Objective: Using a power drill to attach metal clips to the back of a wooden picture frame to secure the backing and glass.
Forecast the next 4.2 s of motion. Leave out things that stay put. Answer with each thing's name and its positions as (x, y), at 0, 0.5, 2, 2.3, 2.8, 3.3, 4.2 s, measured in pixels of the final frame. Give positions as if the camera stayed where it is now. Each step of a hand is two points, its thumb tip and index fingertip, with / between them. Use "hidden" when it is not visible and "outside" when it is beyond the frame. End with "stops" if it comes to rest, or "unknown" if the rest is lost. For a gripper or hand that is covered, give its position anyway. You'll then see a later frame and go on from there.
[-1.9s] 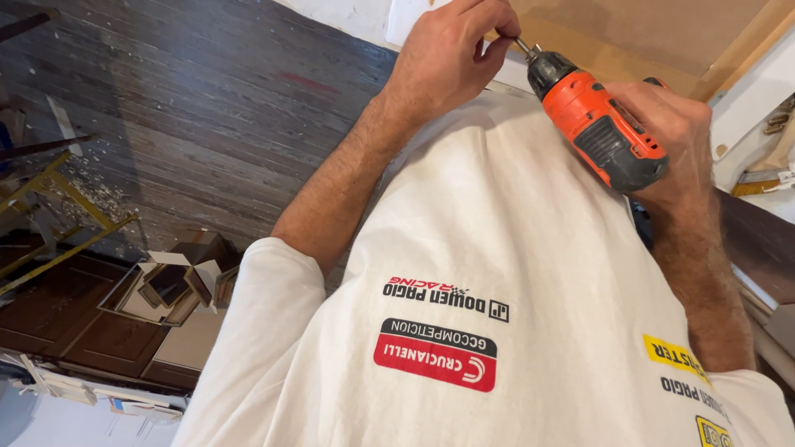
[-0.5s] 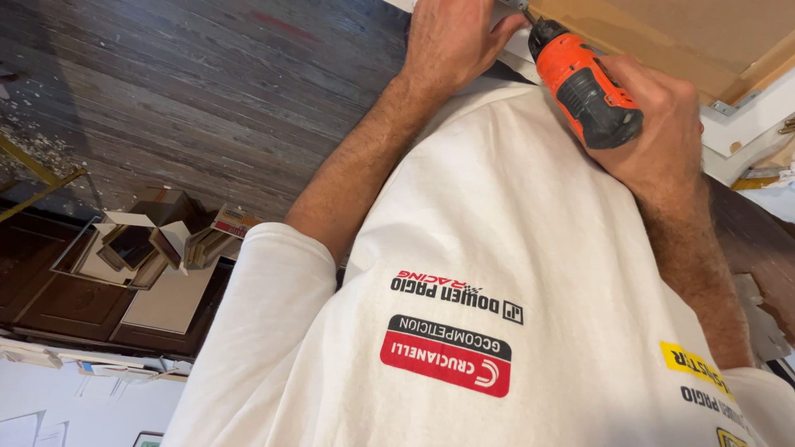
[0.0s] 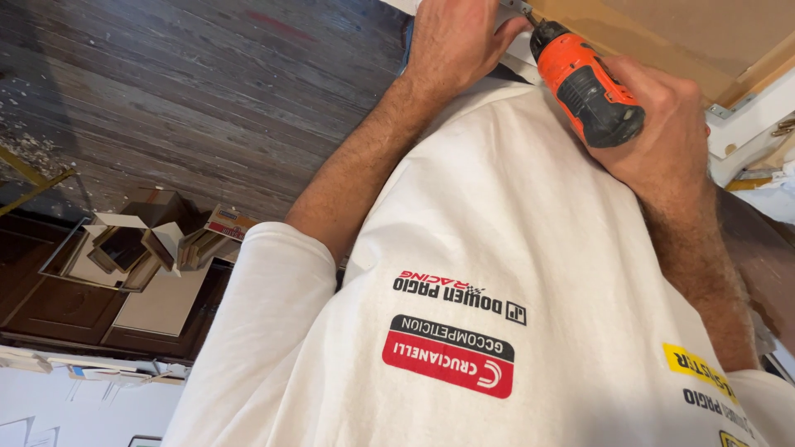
orange and black cordless drill: (586, 84) (598, 72) (589, 78) (589, 76) (586, 74) (591, 99) (609, 140)
right hand: (569, 93)/(587, 80) (598, 111)/(624, 99) (569, 98)/(606, 101) (571, 94)/(613, 103) (566, 90)/(616, 100) (611, 106)/(606, 81) (647, 106)/(622, 95)

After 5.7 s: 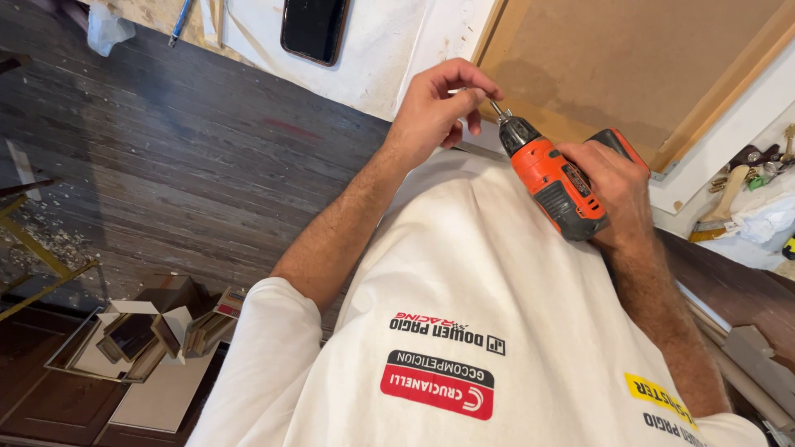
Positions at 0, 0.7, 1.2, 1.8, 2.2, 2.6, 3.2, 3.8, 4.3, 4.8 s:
orange and black cordless drill: (559, 184) (557, 178) (581, 174) (573, 173) (565, 179) (560, 184) (520, 199) (514, 197) (504, 180) (502, 171)
small metal screw: hidden hidden hidden hidden hidden (479, 108) (448, 137) (452, 143) (466, 117) (462, 115)
left hand: (480, 96)/(488, 94) (476, 90)/(487, 90) (403, 74)/(411, 64) (425, 84)/(437, 73) (437, 87)/(437, 90) (464, 109)/(460, 108) (439, 130)/(438, 129) (444, 140)/(455, 138) (460, 124)/(453, 104) (456, 124)/(452, 104)
right hand: (573, 165)/(555, 155) (568, 159)/(552, 151) (591, 170)/(579, 152) (585, 166)/(571, 148) (578, 169)/(561, 154) (549, 175)/(547, 164) (509, 192)/(502, 180) (515, 205)/(506, 184) (518, 195)/(509, 165) (513, 192)/(507, 167)

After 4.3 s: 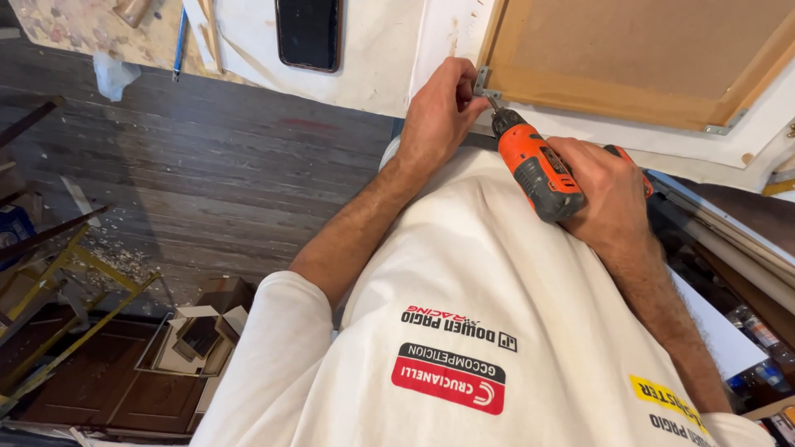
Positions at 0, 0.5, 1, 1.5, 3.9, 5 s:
orange and black cordless drill: (540, 169) (536, 160) (522, 131) (513, 139) outside outside
gold wooden picture frame with glass and backing: (634, 56) (634, 56) (634, 56) (634, 56) (634, 56) outside
left hand: (483, 106)/(471, 85) (478, 106)/(470, 86) (481, 104)/(472, 84) (474, 102)/(472, 79) (468, 58)/(457, 59) (747, 203)/outside
right hand: (557, 179)/(544, 147) (551, 178)/(541, 150) (540, 159)/(547, 133) (546, 154)/(559, 145) outside outside

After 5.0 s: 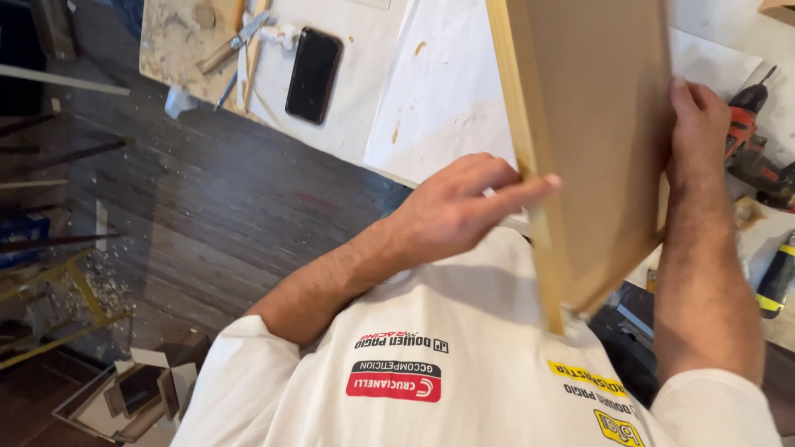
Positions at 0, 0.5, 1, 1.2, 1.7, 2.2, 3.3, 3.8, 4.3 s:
gold wooden picture frame with glass and backing: (590, 130) (521, 183) (545, 166) (538, 175) (536, 154) (524, 149) (493, 111) (528, 67) (525, 98)
left hand: (505, 188)/(552, 182) (607, 287)/(607, 295) (649, 227)/(668, 242) (656, 251)/(666, 252) (646, 253)/(651, 205) (341, 107)/(310, 5) (305, 34)/(310, 5) (340, 7)/(323, 49) (359, 38)/(349, 73)
right hand: (677, 79)/(670, 103) (544, 115)/(534, 131) (543, 129)/(568, 154) (582, 127)/(569, 134) outside/(761, 159) (780, 313)/(770, 238) (706, 231)/(726, 198) (730, 172)/(707, 172) (719, 149)/(704, 145)

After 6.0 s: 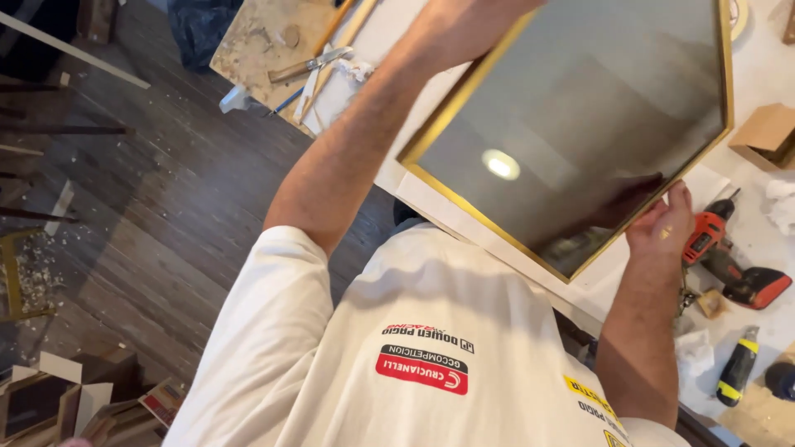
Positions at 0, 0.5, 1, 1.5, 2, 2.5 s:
gold wooden picture frame with glass and backing: (590, 118) (641, 206) (638, 212) (570, 151) (546, 153) (591, 184)
right hand: (679, 183)/(676, 184) (792, 298)/outside unknown

